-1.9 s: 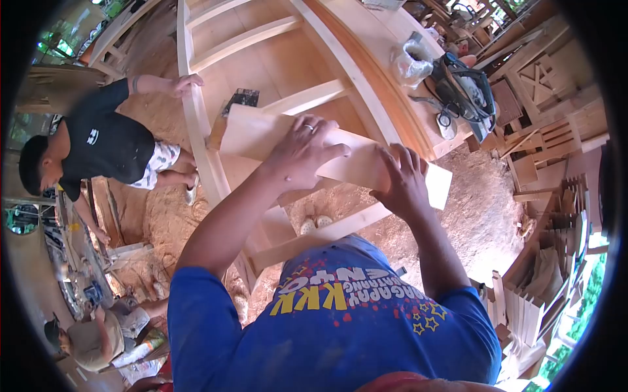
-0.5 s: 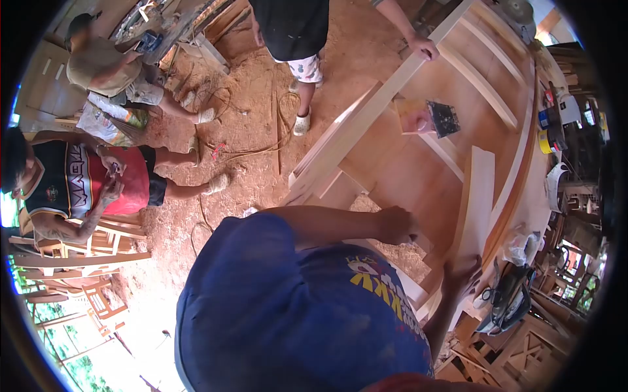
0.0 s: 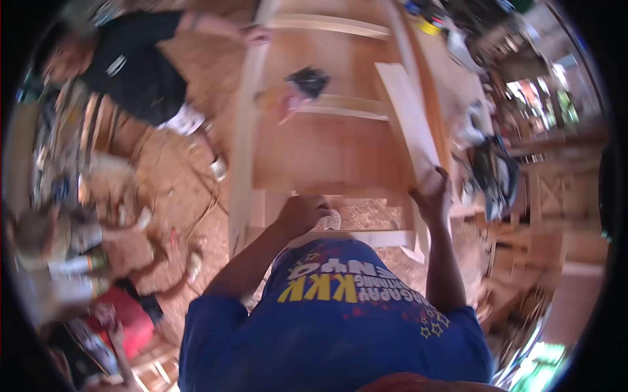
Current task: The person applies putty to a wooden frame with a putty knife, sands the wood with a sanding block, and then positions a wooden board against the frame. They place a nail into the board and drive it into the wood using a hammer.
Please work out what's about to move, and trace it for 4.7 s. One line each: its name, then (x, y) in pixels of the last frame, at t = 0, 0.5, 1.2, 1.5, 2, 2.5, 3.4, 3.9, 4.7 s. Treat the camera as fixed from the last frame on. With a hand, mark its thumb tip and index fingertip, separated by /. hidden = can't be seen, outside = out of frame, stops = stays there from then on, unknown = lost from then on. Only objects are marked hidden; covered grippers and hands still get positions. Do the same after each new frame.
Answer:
pale wooden board: (412, 137) (427, 143) (426, 145) (424, 143) (396, 164) stops
left hand: (326, 212)/(322, 210) (336, 213)/(331, 208) (342, 218)/(338, 215) (338, 218)/(332, 217) (338, 215)/(331, 218) (387, 185)/(382, 190) (492, 126)/(482, 124) (473, 122)/(467, 121) (475, 123)/(471, 121)
right hand: (412, 191)/(438, 168) (417, 185)/(441, 172) (417, 184)/(441, 171) (416, 183)/(441, 170) (461, 263)/(469, 265) (403, 279)/(403, 279) (463, 272)/(461, 272) (462, 266)/(461, 266) (498, 223)/(497, 224)

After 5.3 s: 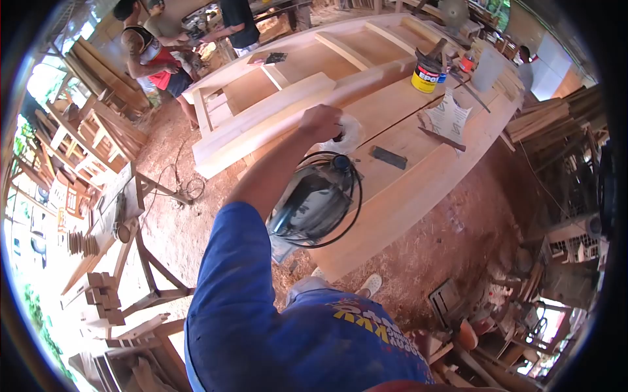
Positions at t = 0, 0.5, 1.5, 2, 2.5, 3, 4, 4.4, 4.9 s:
metal nail: hidden hidden (429, 146) (454, 142) (438, 139) hidden hidden hidden hidden
small bunch of nails: hidden (318, 99) (423, 136) (438, 137) (417, 136) hidden hidden hidden hidden
left hand: (334, 128)/(335, 123) (319, 100)/(314, 104) (426, 141)/(419, 143) (438, 140)/(433, 136) (417, 133)/(422, 137) (334, 132)/(326, 125) (417, 134)/(424, 140) (417, 132)/(422, 140) (403, 150)/(406, 156)
right hand: (414, 331)/(417, 332) (440, 294)/(439, 296) (434, 130)/(428, 134) (455, 133)/(451, 135) (434, 131)/(430, 131) (419, 139)/(415, 138) (424, 136)/(424, 134) (434, 66)/(426, 61) (426, 51)/(422, 49)

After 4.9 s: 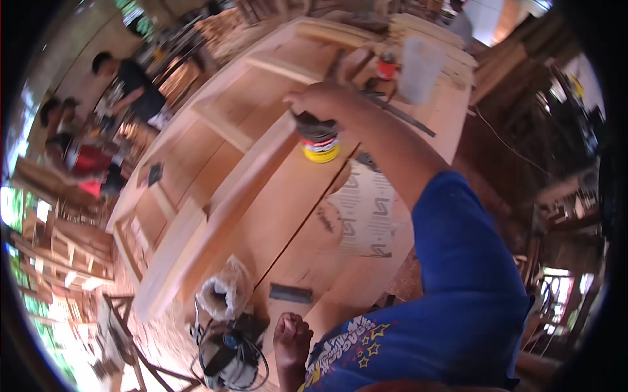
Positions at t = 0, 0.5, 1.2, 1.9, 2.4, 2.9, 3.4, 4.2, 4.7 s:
claw hammer: (332, 86) (310, 68) (444, 296) outside outside outside (290, 378) (224, 373) (214, 368)
left hand: (285, 320)/(293, 319) (302, 315)/(307, 314) (336, 385)/(340, 379) outside outside outside (156, 373)/(159, 370) (93, 269)/(95, 268) (112, 245)/(116, 242)
right hand: (303, 106)/(297, 103) (298, 99)/(291, 98) (419, 340)/(421, 326) outside outside outside (281, 389)/(287, 387) (210, 367)/(220, 374) (210, 361)/(211, 365)

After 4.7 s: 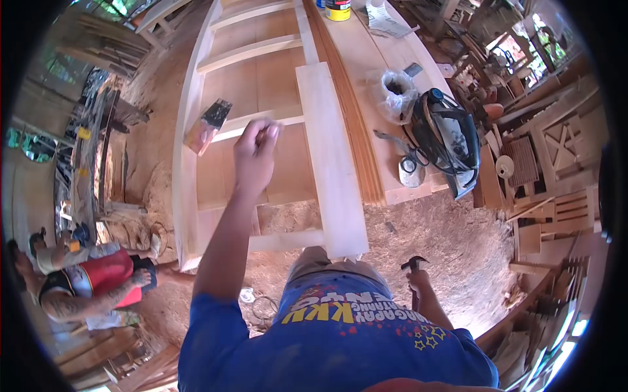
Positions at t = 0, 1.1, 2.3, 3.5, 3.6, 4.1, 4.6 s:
pale wooden board: (332, 157) (332, 157) (332, 157) (332, 157) (332, 157) (326, 141) (323, 137)
claw hammer: (415, 276) (339, 184) (362, 103) (324, 42) (329, 60) (327, 41) (323, 26)
metal nail: hidden (271, 63) (304, 41) (297, 41) (298, 40) (290, 36) (290, 36)
left hand: (274, 128)/(275, 126) (301, 83)/(304, 85) (312, 61)/(313, 62) (313, 63)/(315, 61) (313, 62)/(316, 61) (313, 82)/(308, 93) (312, 80)/(312, 87)
right hand: (407, 274)/(411, 276) (327, 176)/(332, 178) (345, 121)/(347, 121) (321, 62)/(332, 46) (327, 72)/(338, 59) (317, 49)/(332, 32) (311, 21)/(326, 2)

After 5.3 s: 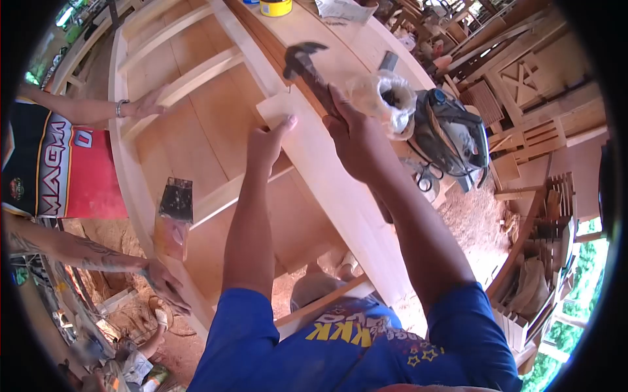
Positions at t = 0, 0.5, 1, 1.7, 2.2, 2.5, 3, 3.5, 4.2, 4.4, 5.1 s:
pale wooden board: (336, 194) (334, 195) (323, 172) (349, 202) (349, 202) (349, 202) (349, 202) (349, 202) (349, 202) (349, 202) (338, 191)
claw hammer: (324, 96) (341, 109) (429, 239) (416, 265) (436, 265) (437, 264) (444, 277) (453, 285) (471, 293) (434, 278) (436, 276)
metal nail: hidden hidden hidden hidden (424, 305) (407, 275) (401, 268) (397, 268) (398, 268) (401, 270) (397, 276)
left hand: (293, 112)/(289, 116) (293, 119)/(287, 124) (276, 83)/(262, 92) (430, 302)/(421, 283) (415, 301)/(415, 296) (401, 270)/(396, 263) (393, 263)/(390, 258) (389, 263)/(386, 257) (386, 263)/(389, 258) (388, 261)/(387, 256) (366, 234)/(348, 230)
right hand: (330, 121)/(335, 87) (343, 136)/(351, 102) (420, 266)/(428, 246) (410, 312)/(418, 288) (429, 305)/(433, 295) (431, 301)/(435, 292) (439, 307)/(442, 300) (446, 324)/(450, 311) (456, 332)/(479, 308) (441, 311)/(450, 284) (444, 306)/(453, 281)

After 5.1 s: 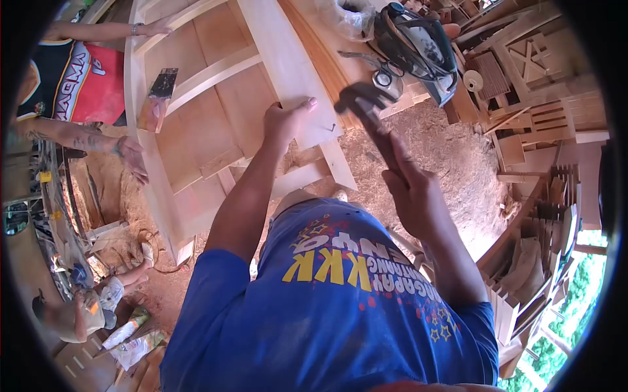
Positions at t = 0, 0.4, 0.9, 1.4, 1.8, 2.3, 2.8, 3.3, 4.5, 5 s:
pale wooden board: (285, 59) (287, 61) (284, 55) (286, 55) (282, 52) (282, 54) (281, 51) (137, 58) (210, 204) (239, 194)
claw hammer: (378, 135) (370, 144) (366, 133) (386, 128) (379, 82) (361, 64) (375, 79) stops
left hand: (311, 102)/(299, 106) (311, 103)/(298, 107) (313, 98)/(306, 105) (315, 101)/(300, 106) (311, 103)/(299, 105) (303, 95)/(287, 106) (296, 68)/(298, 74) (221, 116)/(215, 82) (169, 246)/(182, 199) (201, 240)/(211, 226)
right hand: (389, 173)/(393, 132) (384, 186)/(387, 145) (376, 175)/(383, 131) (380, 160)/(394, 129) (390, 104)/(397, 87) (379, 81)/(381, 64) (334, 85)/(335, 75) (263, 155)/(220, 69) (183, 280)/(161, 264) (272, 292)/(251, 283)

